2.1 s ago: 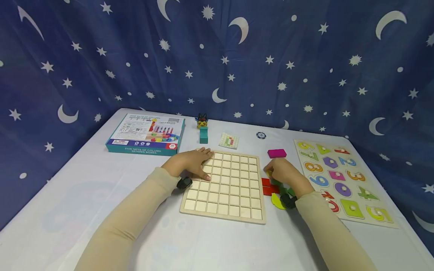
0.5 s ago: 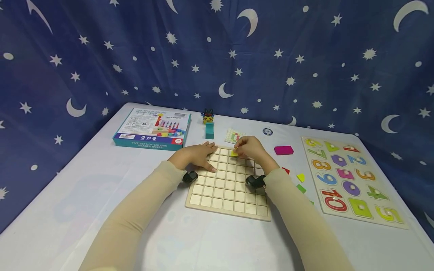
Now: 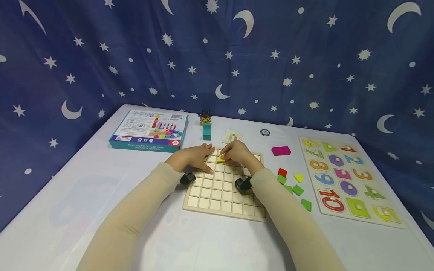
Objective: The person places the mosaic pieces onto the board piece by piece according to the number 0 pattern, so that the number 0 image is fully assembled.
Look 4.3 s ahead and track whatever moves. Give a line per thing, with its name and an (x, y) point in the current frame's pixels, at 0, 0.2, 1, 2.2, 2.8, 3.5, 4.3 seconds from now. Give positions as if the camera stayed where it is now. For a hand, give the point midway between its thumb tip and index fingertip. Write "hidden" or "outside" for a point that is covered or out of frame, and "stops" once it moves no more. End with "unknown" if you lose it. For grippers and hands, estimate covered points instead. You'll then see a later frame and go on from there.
yellow quarter-circle tile: (299, 178) (299, 178) (299, 178) (299, 179) (294, 174) (270, 161) (240, 161)
right hand: (220, 156) (220, 158) (223, 157) (294, 175) (291, 175) (271, 160) (239, 161)

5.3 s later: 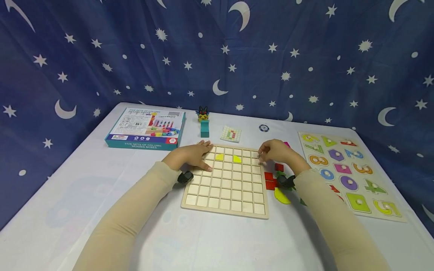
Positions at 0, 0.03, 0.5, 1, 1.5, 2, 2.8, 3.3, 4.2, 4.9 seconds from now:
red square tile: (279, 167) (279, 167) (279, 167) (278, 166) (278, 167) (268, 162) (232, 157) stops
right hand: (259, 157) (260, 158) (275, 165) (275, 167) (276, 167) (267, 159) (229, 154) (225, 155) (249, 158) (266, 175)

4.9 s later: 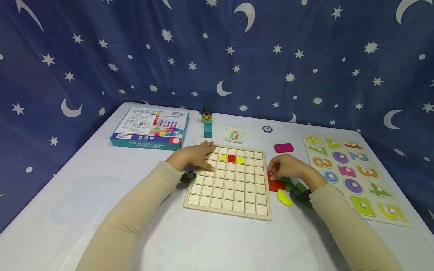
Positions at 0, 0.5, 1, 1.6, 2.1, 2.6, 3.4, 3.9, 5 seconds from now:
red square tile: (271, 177) (272, 175) (274, 173) (251, 165) (241, 166) stops
red square tile: (273, 186) (273, 186) (273, 186) (273, 186) (273, 186) (273, 186) (273, 186) (272, 185) (275, 176)
right hand: (269, 176) (270, 176) (273, 170) (250, 163) (239, 164) (239, 165) (272, 175) (271, 185) (274, 174)

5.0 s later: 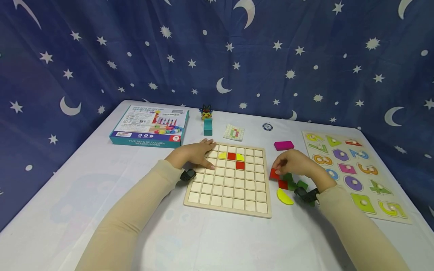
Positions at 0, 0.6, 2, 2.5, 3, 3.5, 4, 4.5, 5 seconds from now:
red square tile: (275, 174) (249, 172) (240, 173) stops
red square tile: (283, 184) (283, 184) (283, 184) (283, 185) (281, 183) (279, 183) (278, 178) (257, 175) (242, 181)
right hand: (274, 172) (249, 168) (260, 175) (279, 180) (279, 184) (277, 184) (277, 175) (257, 173) (240, 178)

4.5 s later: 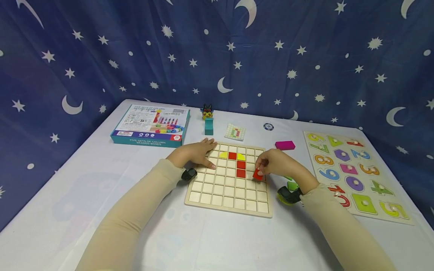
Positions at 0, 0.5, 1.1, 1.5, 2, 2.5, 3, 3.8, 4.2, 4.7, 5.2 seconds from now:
red square tile: (258, 175) (243, 181) stops
yellow quarter-circle tile: (282, 194) (282, 194) (282, 194) (282, 194) (282, 194) (281, 193) (277, 191) (273, 180) (262, 180) (247, 187) (240, 192)
right hand: (258, 173) (241, 178) (239, 180) (250, 177) (273, 184) (277, 192) (274, 193) (271, 179) (262, 178) (246, 185) (238, 192)

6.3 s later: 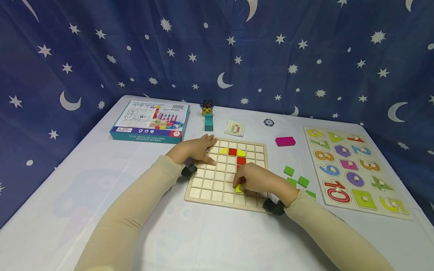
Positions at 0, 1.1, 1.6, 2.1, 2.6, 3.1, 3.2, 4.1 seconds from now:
green square tile: (292, 182) (292, 182) (292, 182) (290, 181) (287, 180) (265, 177) (260, 177) (229, 185)
right hand: (236, 189) (280, 186) (293, 187) (287, 183) (285, 180) (265, 175) (260, 176) (228, 182)

